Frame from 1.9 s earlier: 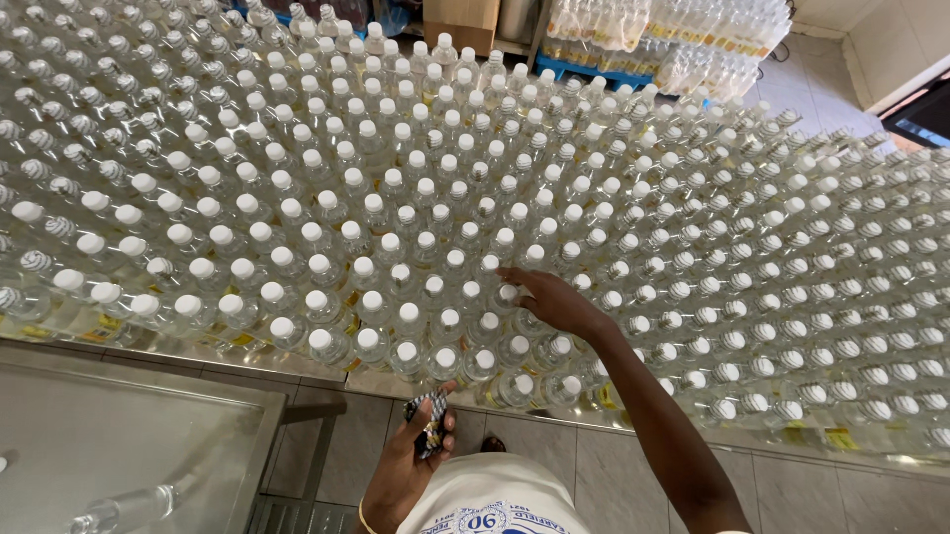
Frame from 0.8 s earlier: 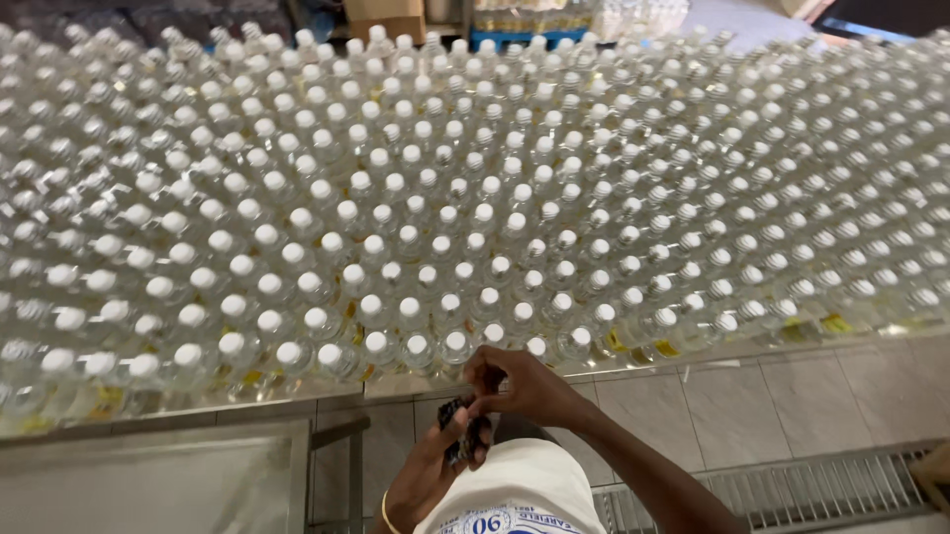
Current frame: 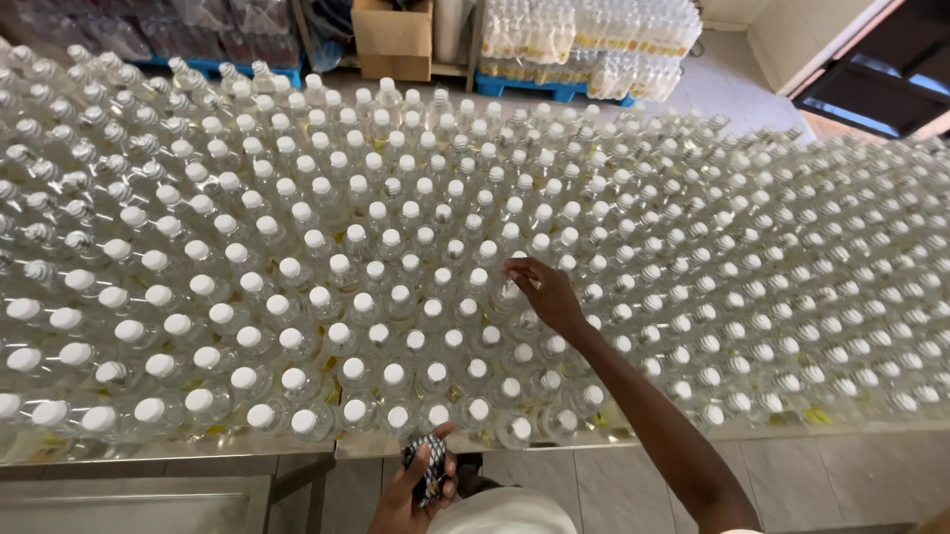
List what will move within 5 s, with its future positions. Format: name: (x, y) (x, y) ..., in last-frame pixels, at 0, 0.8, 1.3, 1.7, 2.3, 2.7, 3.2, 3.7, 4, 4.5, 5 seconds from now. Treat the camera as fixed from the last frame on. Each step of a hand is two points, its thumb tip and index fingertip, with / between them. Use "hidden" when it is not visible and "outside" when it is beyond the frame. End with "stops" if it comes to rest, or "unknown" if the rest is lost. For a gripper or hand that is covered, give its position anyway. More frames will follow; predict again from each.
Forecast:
stack of printed plastic cap seals: (426, 467) (426, 462) (423, 465) (436, 450) (435, 501) (410, 532) outside outside outside outside outside
left hand: (425, 446)/(450, 427) (420, 439)/(444, 420) (416, 443)/(444, 425) (431, 427)/(452, 406) (437, 476)/(461, 488) (407, 501)/(431, 505) outside/(373, 500) outside/(355, 512) outside/(347, 514) outside outside
right hand: (512, 275)/(506, 264) (526, 303)/(501, 286) (512, 302)/(502, 283) (483, 338)/(472, 321) (448, 475)/(444, 474) (419, 508)/(407, 508) (363, 394)/(353, 386) (367, 408)/(350, 401) (371, 418)/(338, 385) (363, 415)/(343, 403) outside

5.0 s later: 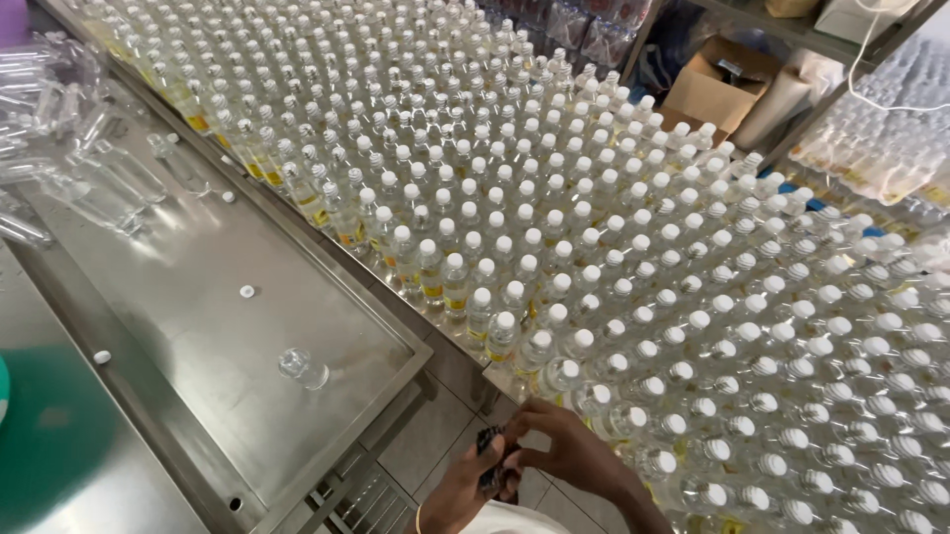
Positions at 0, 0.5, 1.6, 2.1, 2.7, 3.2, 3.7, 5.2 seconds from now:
stack of printed plastic cap seals: (493, 460) (524, 470) (430, 343) (441, 343) (460, 364) (452, 357) (433, 336) (440, 349)
left hand: (500, 432)/(511, 461) (534, 447)/(547, 463) (434, 321)/(460, 325) (446, 322)/(469, 325) (466, 347)/(484, 369) (459, 337)/(481, 356) (434, 313)/(462, 318) (445, 329)/(451, 352)
right hand: (509, 456)/(510, 448) (536, 456)/(540, 446) (519, 325)/(510, 317) (510, 338)/(505, 319) (470, 352)/(476, 347) (469, 343)/(464, 331) (485, 289)/(478, 280) (446, 345)/(445, 331)

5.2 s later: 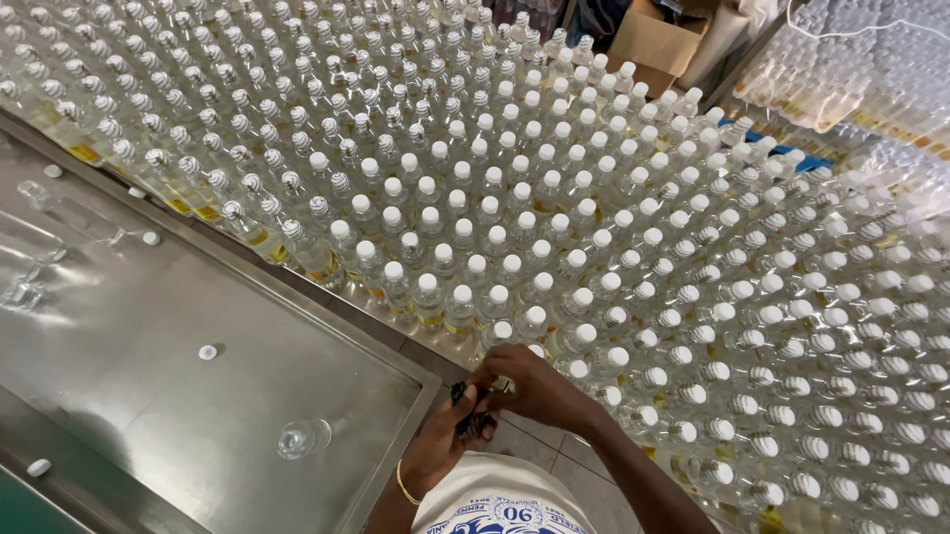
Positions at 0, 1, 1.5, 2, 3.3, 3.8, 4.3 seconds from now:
stack of printed plastic cap seals: (471, 409) (510, 409) (506, 412) (508, 415) (570, 460) (546, 432) (505, 401)
clear plastic cap seal: hidden hidden hidden hidden hidden (576, 380) (588, 324)
left hand: (473, 387)/(482, 408) (518, 389)/(539, 382) (512, 391)/(535, 383) (515, 394)/(536, 385) (579, 445)/(592, 460) (552, 413)/(571, 397) (508, 382)/(530, 371)
right hand: (478, 405)/(474, 389) (625, 341)/(617, 328) (636, 355)/(619, 338) (627, 368)/(618, 355) (579, 449)/(584, 440) (586, 381)/(579, 371) (597, 331)/(582, 315)

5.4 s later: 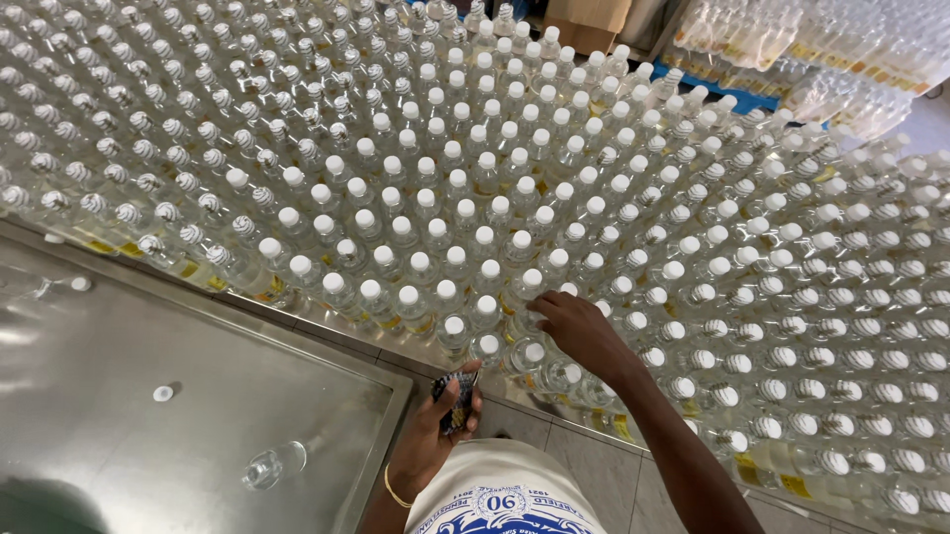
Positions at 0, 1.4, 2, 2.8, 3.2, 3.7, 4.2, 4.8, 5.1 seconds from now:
stack of printed plastic cap seals: (456, 400) (451, 410) (441, 398) (439, 402) (442, 408) (443, 415) (446, 425) (421, 407) (403, 411)
clear plastic cap seal: hidden (480, 349) (489, 301) (489, 304) (489, 304) (488, 303) hidden hidden hidden
left hand: (453, 381)/(479, 365) (452, 389)/(478, 371) (438, 380)/(466, 363) (437, 382)/(467, 363) (440, 388)/(469, 370) (439, 396)/(466, 376) (446, 406)/(474, 402) (414, 385)/(445, 365) (398, 389)/(428, 367)
right hand: (539, 328)/(528, 307) (481, 351)/(482, 341) (490, 303)/(484, 292) (490, 315)/(483, 296) (492, 314)/(483, 297) (492, 319)/(485, 290) (452, 405)/(445, 398) (437, 291)/(433, 284) (448, 283)/(436, 271)

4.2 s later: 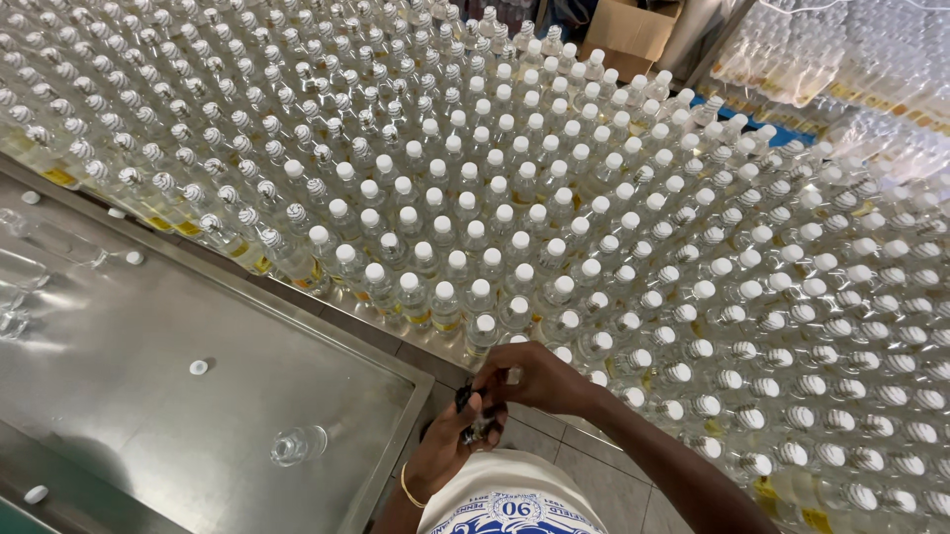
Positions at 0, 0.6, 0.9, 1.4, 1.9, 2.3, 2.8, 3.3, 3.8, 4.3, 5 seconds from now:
stack of printed plastic cap seals: (475, 415) (452, 396) (434, 399) (434, 404) (431, 434) (455, 433) (509, 455) (495, 439) (436, 416) (399, 417) (383, 403)
left hand: (477, 396)/(502, 397) (448, 373)/(476, 359) (432, 376)/(460, 360) (428, 382)/(456, 365) (428, 410)/(452, 393) (450, 411)/(472, 388) (509, 430)/(532, 440) (490, 413)/(509, 422) (424, 396)/(448, 372) (387, 398)/(413, 374) (369, 383)/(399, 362)
right hand: (484, 395)/(478, 387) (475, 287)/(472, 280) (484, 281)/(473, 269) (482, 296)/(472, 271) (483, 302)/(472, 284) (475, 369)/(458, 359) (516, 443)/(509, 433) (501, 411)/(501, 408) (447, 283)/(446, 276) (451, 289)/(443, 282) (455, 300)/(438, 293)

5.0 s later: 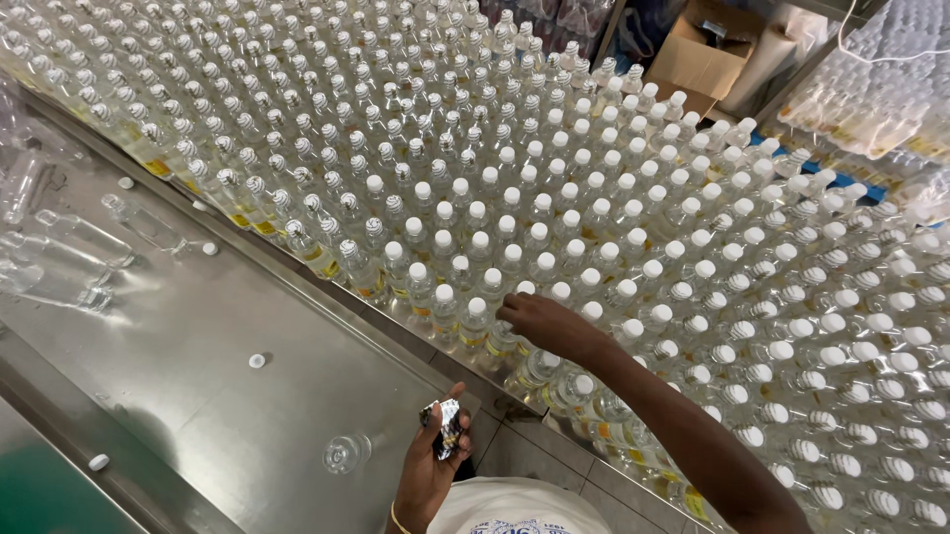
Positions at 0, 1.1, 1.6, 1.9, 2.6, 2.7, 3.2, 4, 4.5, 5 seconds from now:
stack of printed plastic cap seals: (444, 427) (447, 421) (469, 424) (467, 417) (437, 405) (434, 406) (432, 411) (428, 412) (438, 417) (428, 411)
left hand: (435, 406)/(460, 387) (441, 401)/(465, 384) (474, 403)/(492, 413) (465, 395)/(483, 402) (430, 389)/(458, 372) (426, 391)/(454, 373) (425, 394)/(452, 377) (422, 393)/(447, 376) (442, 398)/(463, 402) (426, 391)/(436, 401)
right hand: (517, 329)/(503, 321) (517, 338)/(492, 302) (483, 401)/(480, 398) (482, 389)/(467, 382) (473, 298)/(462, 288) (480, 300)/(467, 291) (483, 315)/(471, 294) (473, 325)/(459, 300) (450, 395)/(442, 385) (439, 378)/(422, 364)

